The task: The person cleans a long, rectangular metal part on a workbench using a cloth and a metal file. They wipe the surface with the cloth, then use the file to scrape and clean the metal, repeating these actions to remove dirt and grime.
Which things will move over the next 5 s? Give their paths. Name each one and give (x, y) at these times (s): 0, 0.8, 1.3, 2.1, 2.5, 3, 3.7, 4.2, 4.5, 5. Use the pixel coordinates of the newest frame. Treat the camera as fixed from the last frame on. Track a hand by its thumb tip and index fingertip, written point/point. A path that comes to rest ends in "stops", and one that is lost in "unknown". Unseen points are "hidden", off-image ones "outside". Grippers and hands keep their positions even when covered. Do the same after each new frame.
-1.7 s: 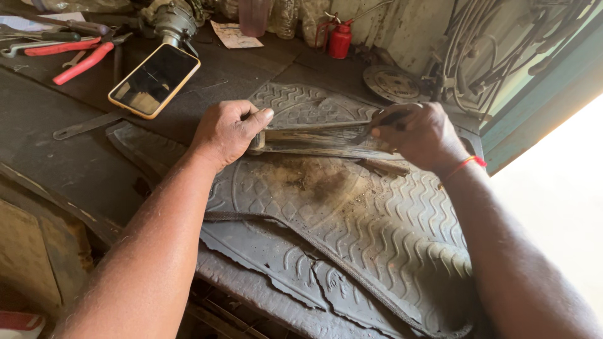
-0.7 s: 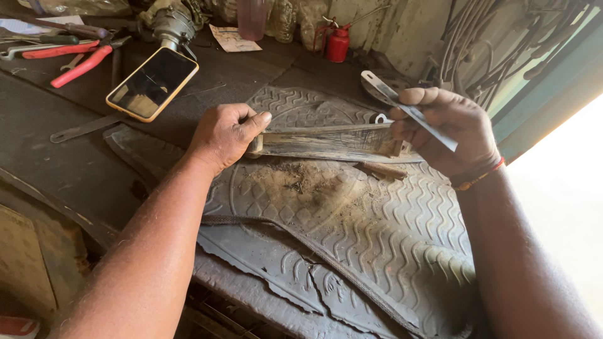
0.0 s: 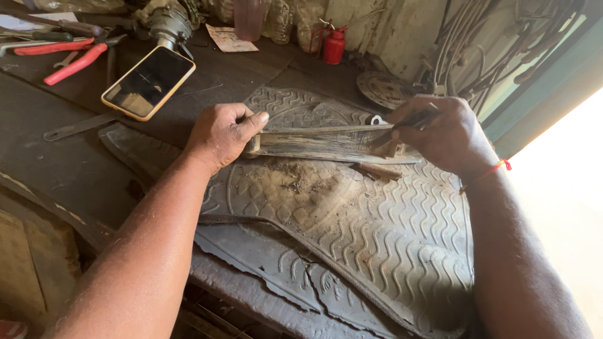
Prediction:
long grimy metal arm part: (351, 143) (345, 146) (323, 145) (319, 147) (312, 148) (304, 149) (380, 145) (379, 145) (374, 145) (371, 145)
flat metal scraper blade: (403, 125) (378, 136) (349, 135) (330, 135) (320, 136) (302, 140) (304, 142) (301, 141) (296, 144) (295, 141)
right hand: (398, 133)/(394, 121) (374, 144)/(370, 137) (344, 141)/(340, 134) (330, 140)/(326, 130) (319, 141)/(315, 130) (307, 142)/(304, 134) (301, 145)/(301, 136) (301, 145)/(297, 137) (295, 149)/(294, 140) (293, 148)/(290, 136)

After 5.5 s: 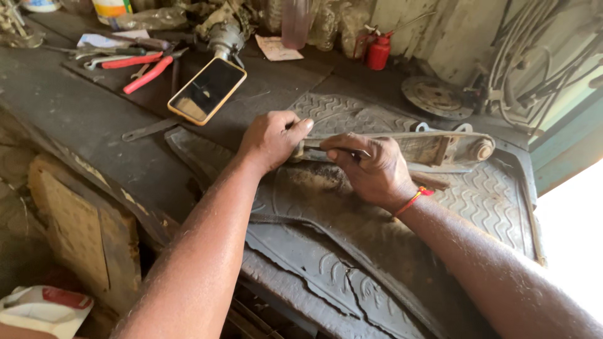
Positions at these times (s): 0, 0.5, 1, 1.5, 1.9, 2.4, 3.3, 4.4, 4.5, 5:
flat metal scraper blade: (334, 149) (339, 147) (337, 146) (336, 149) (338, 151) (345, 149) (347, 154) (344, 172) (344, 173) (349, 169)
right hand: (330, 153)/(327, 145) (333, 149)/(329, 139) (333, 152)/(330, 140) (335, 152)/(332, 144) (332, 154)/(329, 145) (339, 150)/(333, 142) (339, 154)/(334, 146) (332, 164)/(324, 151) (328, 168)/(323, 158) (331, 162)/(323, 148)

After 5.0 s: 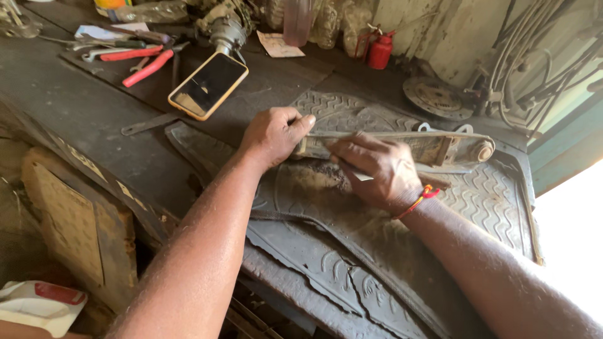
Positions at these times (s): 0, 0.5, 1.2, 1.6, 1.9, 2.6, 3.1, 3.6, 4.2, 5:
long grimy metal arm part: (413, 148) (407, 145) (406, 145) (408, 147) (406, 145) (401, 139) (402, 142) (414, 147) (423, 147) (414, 145)
flat metal scraper blade: (352, 169) (351, 177) (350, 172) (352, 169) (352, 178) (351, 173) (346, 165) (355, 163) (367, 149) (354, 153)
left hand: (313, 119)/(301, 127) (315, 121)/(303, 129) (313, 120)/(301, 128) (312, 120)/(301, 128) (310, 121)/(298, 130) (308, 113)/(297, 124) (305, 114)/(296, 126) stops
right hand: (334, 161)/(327, 147) (333, 173)/(329, 160) (333, 171)/(325, 157) (333, 170)/(325, 156) (336, 176)/(327, 157) (339, 173)/(329, 153) (338, 166)/(327, 154) (340, 159)/(335, 145) (347, 147)/(351, 141) (335, 156)/(336, 148)

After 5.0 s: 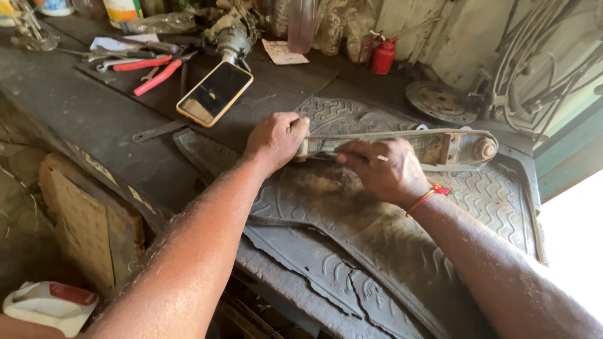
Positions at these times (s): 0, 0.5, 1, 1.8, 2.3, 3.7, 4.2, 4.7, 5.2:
long grimy metal arm part: (418, 148) (419, 145) (410, 139) (422, 148) (418, 143) (427, 144) (423, 144) (432, 147) (421, 145)
flat metal scraper blade: (358, 155) (365, 151) (358, 151) (360, 145) (357, 145) (364, 140) (358, 141) (366, 141) (350, 147)
right hand: (339, 159)/(340, 150) (345, 153)/(345, 142) (342, 155)/(343, 148) (344, 148)/(345, 142) (346, 149)/(349, 145) (350, 147)/(351, 141) (347, 147)/(350, 143) (354, 145)/(357, 142) (342, 149)/(352, 140)

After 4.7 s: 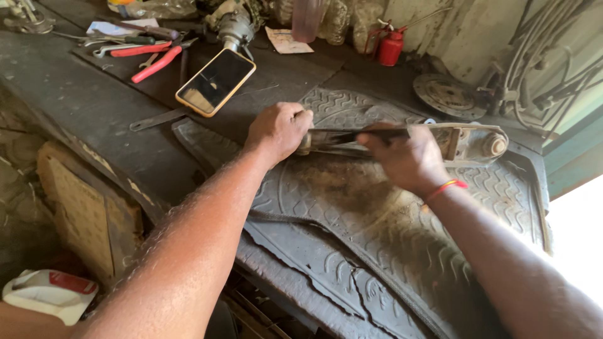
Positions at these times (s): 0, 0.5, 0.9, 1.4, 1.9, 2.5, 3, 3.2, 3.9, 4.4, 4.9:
long grimy metal arm part: (439, 142) (428, 141) (416, 136) (436, 140) (437, 141) (435, 140) (413, 131) (340, 142) (337, 140) (342, 137) (386, 131)
flat metal scraper blade: (371, 136) (355, 141) (359, 142) (371, 133) (365, 137) (362, 142) (355, 152) (369, 139) (369, 140) (372, 142) (362, 148)
right hand: (359, 139)/(361, 136) (346, 143)/(356, 134) (347, 145)/(357, 146) (359, 135)/(368, 137) (354, 142)/(365, 143) (350, 142)/(352, 135) (342, 157)/(343, 148) (352, 141)/(352, 132) (352, 142)/(346, 135) (354, 143)/(355, 133) (351, 155)/(352, 148)

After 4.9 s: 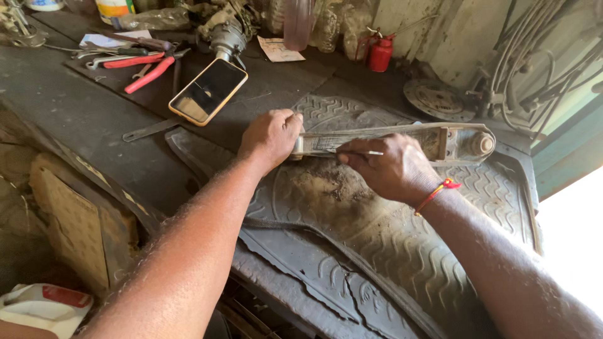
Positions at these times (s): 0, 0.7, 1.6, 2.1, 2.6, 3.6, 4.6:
long grimy metal arm part: (377, 135) (376, 135) (360, 149) (374, 149) (376, 148) (379, 148) (357, 148)
flat metal scraper blade: (353, 153) (348, 160) (384, 126) (385, 127) (379, 129) (381, 132) (354, 135)
right hand: (343, 159)/(344, 153) (335, 164)/(337, 153) (374, 132)/(377, 122) (384, 124)/(390, 114) (386, 123)/(396, 104) (392, 128)/(407, 117) (367, 134)/(380, 128)

